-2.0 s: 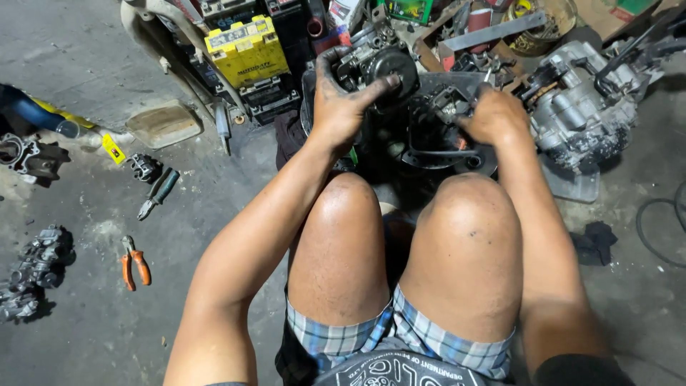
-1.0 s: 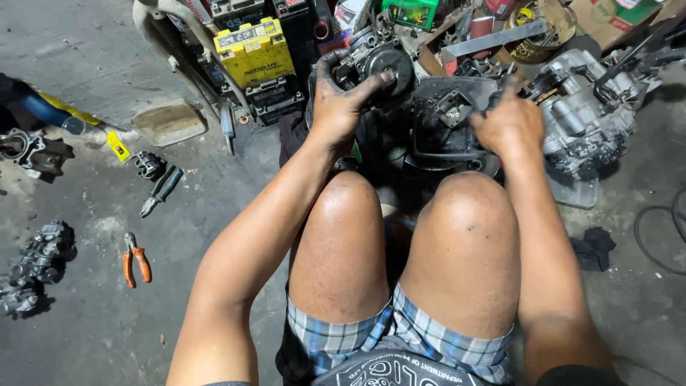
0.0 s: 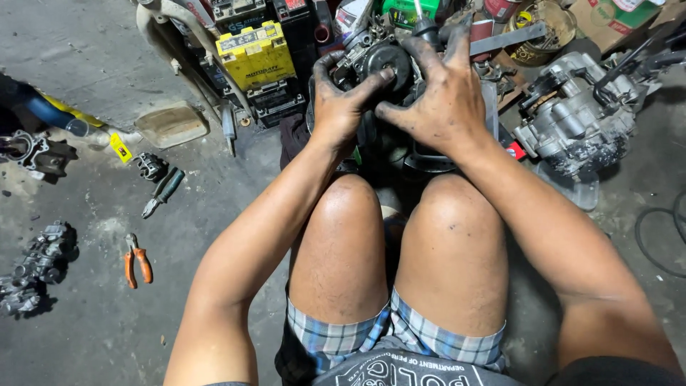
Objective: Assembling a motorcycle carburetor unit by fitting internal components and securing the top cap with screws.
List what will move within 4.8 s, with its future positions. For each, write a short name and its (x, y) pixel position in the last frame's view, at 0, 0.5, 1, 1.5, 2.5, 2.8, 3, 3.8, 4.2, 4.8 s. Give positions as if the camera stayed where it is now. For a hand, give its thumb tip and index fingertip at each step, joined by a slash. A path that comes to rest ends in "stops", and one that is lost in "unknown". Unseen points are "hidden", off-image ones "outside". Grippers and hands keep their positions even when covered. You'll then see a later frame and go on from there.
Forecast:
metal carburetor with black top cap: (374, 62) (377, 65) (383, 61) (387, 62) (382, 64) (374, 57) (376, 59) (373, 61) (373, 60) (355, 59)
orange and black screwdriver: (427, 34) (431, 35) (436, 29) (439, 29) (432, 36) (442, 31) (435, 36) (432, 36) (431, 37) (440, 52)
left hand: (383, 79)/(345, 56) (391, 84)/(347, 54) (392, 82)/(355, 42) (395, 82)/(363, 45) (393, 80)/(354, 51) (382, 76)/(345, 48) (383, 77)/(345, 43) (385, 82)/(351, 43) (383, 78)/(346, 45) (374, 74)/(322, 42)
right hand: (386, 109)/(402, 33) (387, 109)/(410, 40) (386, 102)/(413, 35) (390, 107)/(410, 29) (389, 108)/(410, 37) (392, 89)/(419, 35) (377, 107)/(413, 45) (386, 109)/(412, 45) (385, 107)/(410, 42) (434, 83)/(464, 37)

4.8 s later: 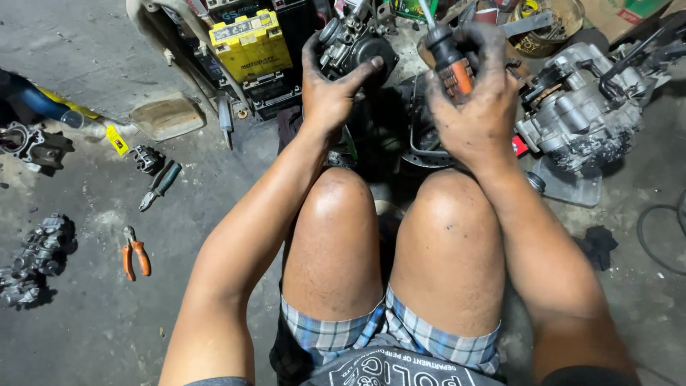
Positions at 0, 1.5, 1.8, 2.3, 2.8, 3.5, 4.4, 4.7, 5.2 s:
metal carburetor with black top cap: (355, 51) (342, 54) (341, 57) (341, 59) (341, 57) (340, 56) (334, 57) stops
orange and black screwdriver: (443, 45) (425, 74) (426, 70) (425, 71) (420, 70) (424, 73) (420, 73) stops
left hand: (375, 67)/(322, 33) (367, 81)/(310, 32) (368, 83)/(309, 34) (366, 84)/(308, 37) (366, 82)/(309, 35) (367, 84)/(307, 34) (360, 84)/(301, 36) (361, 85)/(300, 39) (358, 84)/(296, 37)
right hand: (435, 77)/(467, 29) (433, 95)/(451, 66) (445, 59)/(461, 60) (438, 85)/(464, 55) (429, 70)/(461, 68) (444, 67)/(461, 73) (437, 79)/(463, 84) (438, 88)/(458, 89) (432, 91)/(453, 65)

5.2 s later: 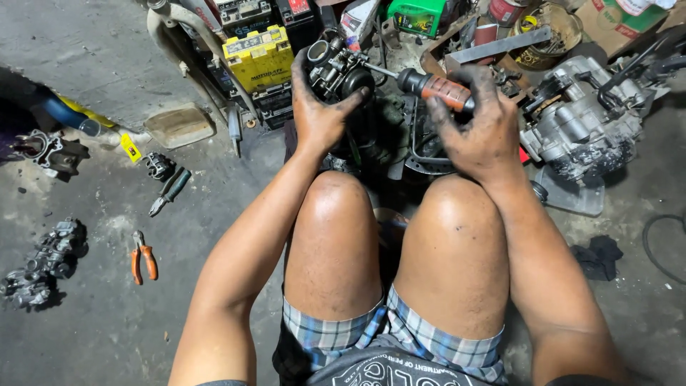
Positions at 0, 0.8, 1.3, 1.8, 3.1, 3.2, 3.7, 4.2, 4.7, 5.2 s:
right hand: (433, 99)/(453, 75) (443, 104)/(456, 75) (435, 98)/(453, 105) (431, 108)/(453, 81) (438, 103)/(455, 96) (439, 107)/(463, 71) (440, 96)/(458, 98) (433, 105)/(457, 82) (444, 98)/(450, 94) (435, 99)/(456, 93)

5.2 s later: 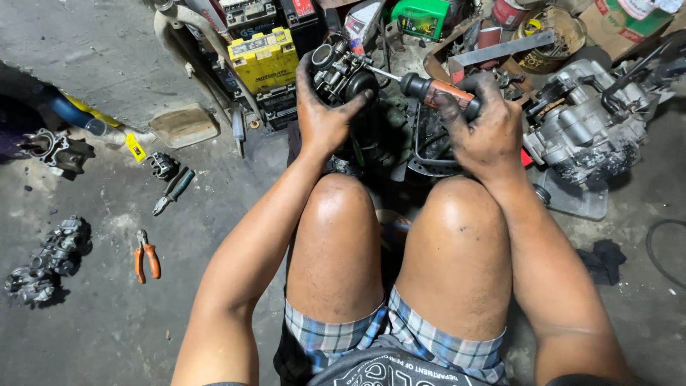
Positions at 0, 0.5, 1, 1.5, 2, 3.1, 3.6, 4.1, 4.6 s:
metal carburetor with black top cap: (343, 73) (344, 78) (344, 79) (344, 78) (342, 79) (356, 86) (361, 88) (376, 94) (378, 112)
orange and black screwdriver: (421, 88) (423, 93) (423, 93) (423, 95) (421, 96) (458, 69) (423, 83) (431, 79) (411, 91)
left hand: (366, 95)/(311, 55) (368, 101)/(312, 60) (368, 102)/(314, 61) (368, 101)/(313, 58) (365, 102)/(311, 57) (334, 72)/(333, 78) (315, 64)/(353, 76) (344, 65)/(355, 82) (375, 90)/(364, 89)
right hand: (439, 99)/(460, 93) (443, 112)/(472, 78) (435, 104)/(460, 101) (437, 107)/(456, 95) (434, 109)/(452, 101) (412, 114)/(431, 95) (399, 110)/(413, 95) (399, 111)/(422, 99) (390, 134)/(409, 103)

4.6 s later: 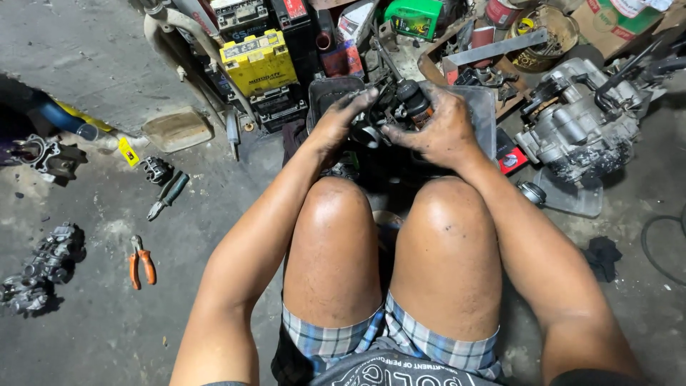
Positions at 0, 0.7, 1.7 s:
orange and black screwdriver: (406, 91) (430, 73) (434, 101)
left hand: (372, 91)/(361, 90) (354, 84)/(376, 99) (351, 111)/(369, 114)
right hand: (386, 134)/(405, 103) (426, 85)/(429, 61) (441, 75)/(436, 71)

